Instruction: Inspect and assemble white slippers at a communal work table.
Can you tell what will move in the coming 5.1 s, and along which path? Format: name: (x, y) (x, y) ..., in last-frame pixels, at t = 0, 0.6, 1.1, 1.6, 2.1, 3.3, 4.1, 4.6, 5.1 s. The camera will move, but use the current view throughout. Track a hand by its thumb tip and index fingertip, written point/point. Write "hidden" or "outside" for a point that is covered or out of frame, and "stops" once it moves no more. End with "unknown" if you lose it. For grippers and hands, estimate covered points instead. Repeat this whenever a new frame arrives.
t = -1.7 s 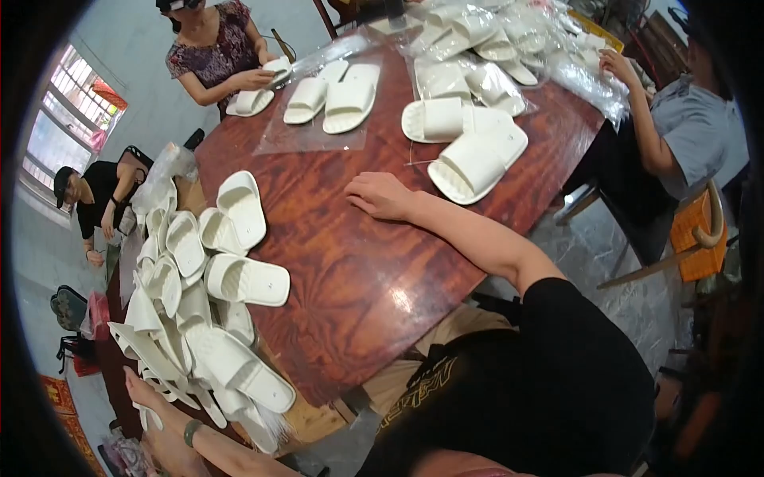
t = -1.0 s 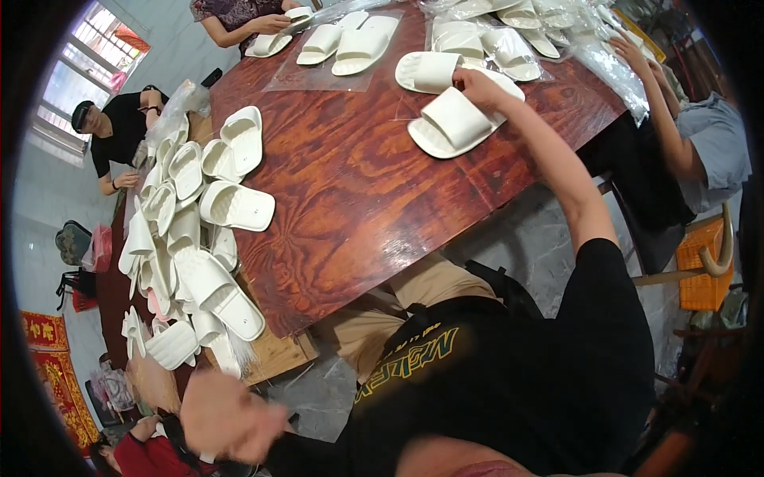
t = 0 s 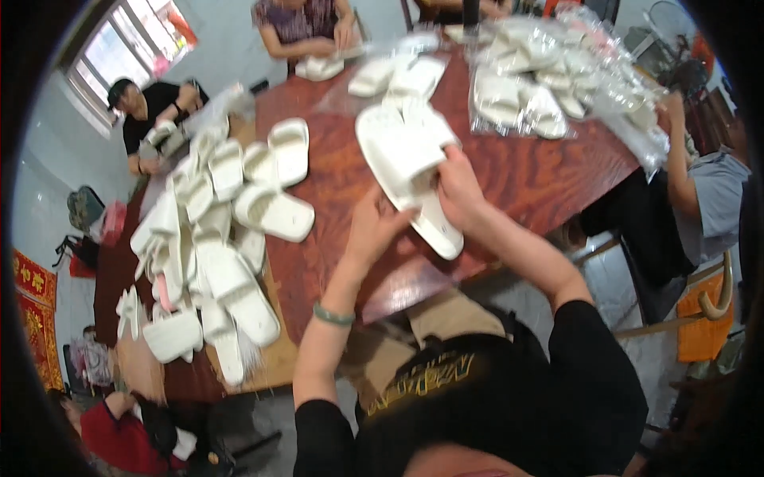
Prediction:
white slipper: (400, 173) (370, 204) (361, 206) (358, 196) (358, 196) (361, 210) (320, 200) (340, 189) (368, 203)
white slipper: (427, 141) (417, 183) (406, 184) (401, 166) (401, 166) (410, 192) (396, 184) (416, 175) (418, 212)
thin clear plastic loop tie: hidden hidden hidden (348, 184) (370, 176) hidden hidden hidden hidden
left hand: (408, 206)/(399, 187) (351, 202)/(333, 190) (347, 200)/(337, 186) (347, 185)/(322, 164) (369, 194)/(374, 191) (338, 202)/(335, 196) (322, 209)/(332, 211) (327, 204)/(336, 200) (343, 207)/(338, 184)
right hand: (430, 152)/(424, 136) (411, 167)/(413, 138) (374, 163)/(371, 149) (358, 186)/(355, 179) (371, 160)/(367, 161) (396, 139)/(390, 143) (396, 130)/(374, 132) (395, 125)/(387, 129) (377, 141)/(381, 130)

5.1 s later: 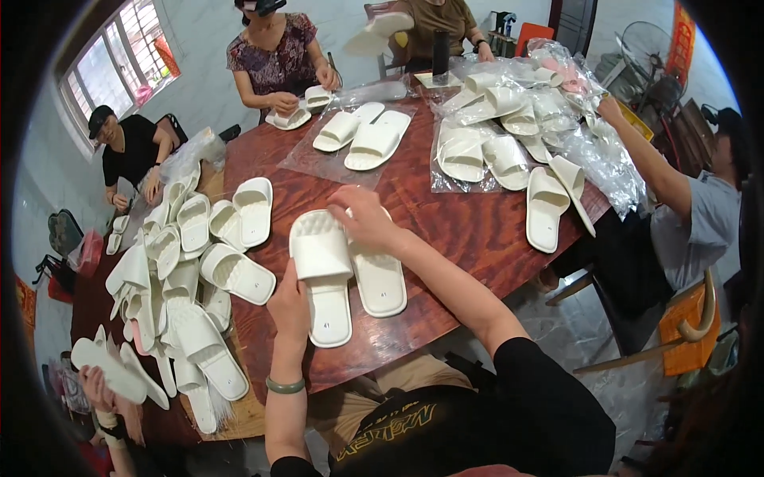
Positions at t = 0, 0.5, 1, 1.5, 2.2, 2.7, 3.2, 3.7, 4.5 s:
white slipper: (322, 277) (324, 258) (322, 264) (299, 296) (290, 302) (295, 296) (296, 296) (305, 297) (287, 304)
thin clear plastic loop tie: hidden hidden hidden hidden (312, 328) (292, 301) (303, 299) (297, 294) (326, 332)
left hand: (299, 280)/(293, 258) (338, 284)/(314, 272) (331, 288)/(321, 280) (297, 306)/(302, 320) (306, 324)/(315, 329) (282, 302)/(296, 303) (301, 306)/(302, 298) (296, 301)/(298, 300) (320, 344)/(331, 349)
right hand: (329, 214)/(333, 202) (332, 180)/(330, 197) (324, 187)/(323, 201) (354, 230)/(357, 228) (301, 277)/(286, 247) (313, 284)/(291, 242) (304, 277)/(298, 244) (302, 253)/(304, 247) (337, 317)/(332, 315)

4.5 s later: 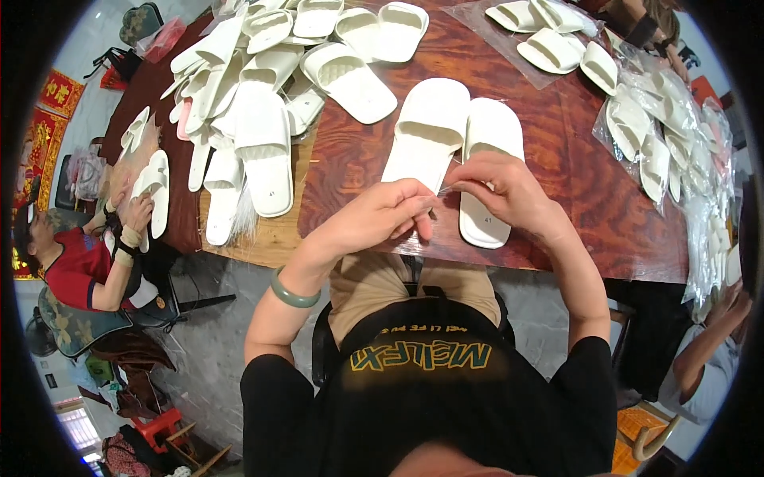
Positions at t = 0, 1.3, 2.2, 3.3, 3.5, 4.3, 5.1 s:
white slipper: (426, 141) (426, 141) (426, 141) (426, 141) (426, 141) (413, 92) (434, 111)
thin clear plastic loop tie: (442, 192) (418, 131) (443, 119) (459, 89) (473, 76) (456, 98) (470, 91)
left hand: (429, 201)/(434, 213) (414, 149)/(407, 159) (418, 146)/(413, 155) (436, 135)/(428, 142) (441, 157)/(435, 148) (387, 69)/(388, 65) (400, 130)/(403, 119)
right hand: (463, 184)/(458, 177) (453, 94)/(449, 91) (477, 102)/(470, 92) (459, 75)/(459, 75) (476, 79)/(473, 81) (469, 101)/(469, 103) (472, 97)/(477, 108)

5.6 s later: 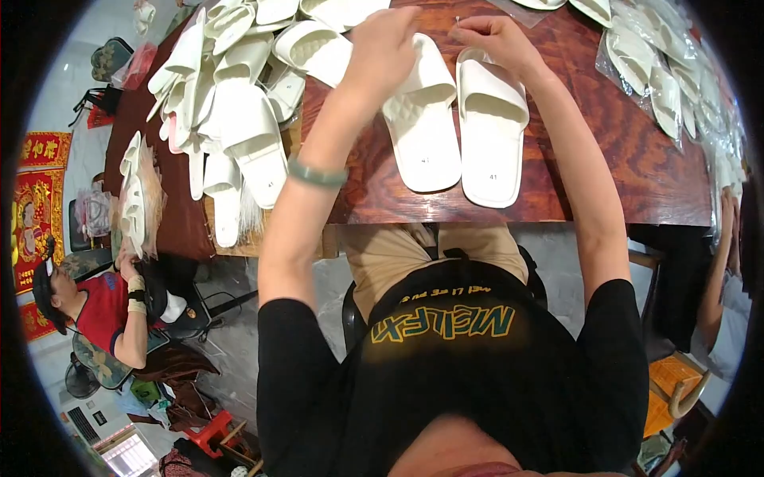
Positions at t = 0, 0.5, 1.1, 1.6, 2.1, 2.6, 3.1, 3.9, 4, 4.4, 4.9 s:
thin clear plastic loop tie: (454, 26) (442, 23) (455, 43) (478, 47) (480, 52) (489, 59) (466, 29) (451, 24) stops
left hand: (414, 33)/(420, 20) (445, 33)/(451, 35) (440, 31)/(449, 34) (476, 42)/(480, 50) (480, 54)/(479, 59) (488, 56)/(488, 59) (470, 18)/(470, 13) (435, 15)/(440, 11) (439, 15)/(444, 12) (434, 16)/(445, 20) (442, 17)/(450, 23)
right hand: (455, 34)/(452, 33) (445, 34)/(443, 24) (422, 161)/(415, 151) (497, 165)/(501, 166) (498, 152)/(503, 155) (502, 116)/(510, 127) (502, 88)/(512, 94) (470, 24)/(465, 21) (468, 26)/(466, 22) stops

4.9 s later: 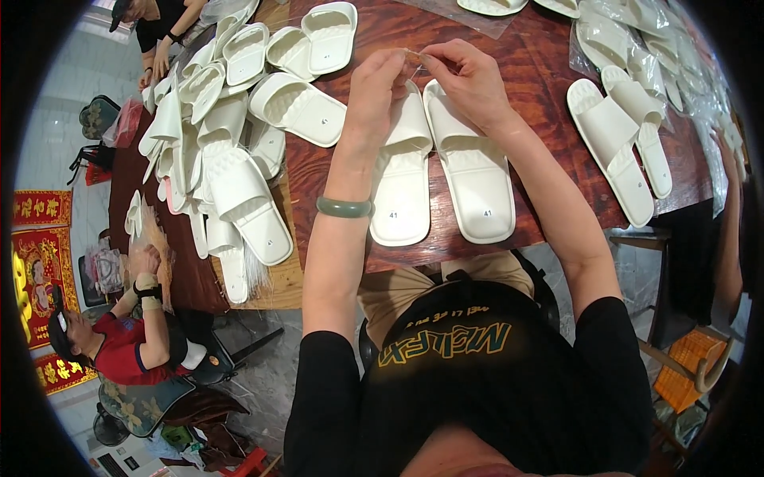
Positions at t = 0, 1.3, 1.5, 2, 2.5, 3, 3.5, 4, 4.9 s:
thin clear plastic loop tie: (415, 58) (425, 59) (426, 58) (426, 59) (426, 55) (424, 57) (439, 64) (432, 57) (433, 59)
left hand: (402, 52)/(411, 56) (414, 57)/(421, 57) (418, 54)/(424, 54) (417, 56)/(423, 57) (417, 57)/(425, 55) (420, 58)/(423, 53) (428, 64)/(432, 63) (424, 60)/(427, 58) (424, 60)/(427, 57)
right hand: (427, 61)/(424, 54) (431, 58)/(430, 56) (432, 59)/(431, 58) (431, 59)/(429, 57) (433, 57)/(432, 55) (437, 59)/(438, 55) (444, 62)/(448, 59) (441, 58)/(444, 54) (440, 59)/(440, 55)

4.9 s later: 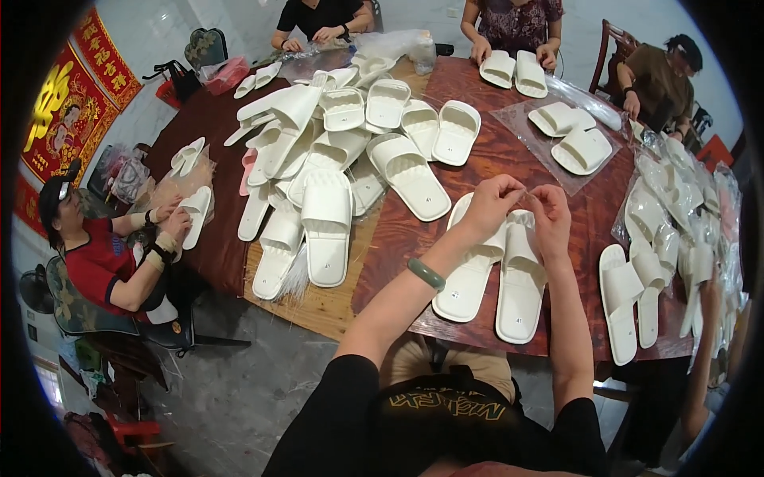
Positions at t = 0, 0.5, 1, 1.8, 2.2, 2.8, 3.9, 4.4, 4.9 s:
white slipper: (468, 262) (468, 262) (468, 262) (468, 262) (468, 262) (476, 226) (457, 189) (251, 162) (232, 197)
white slipper: (521, 278) (521, 278) (521, 278) (521, 278) (521, 278) (511, 270) (496, 239) (286, 182) (246, 213)
right hand: (531, 197)/(533, 193) (529, 197)/(532, 195) (528, 196)/(531, 194) (531, 188)/(530, 187) (535, 188)/(531, 185) (537, 189)/(534, 185) (559, 187)/(547, 191) (545, 202)/(543, 201) (554, 253)/(558, 245)

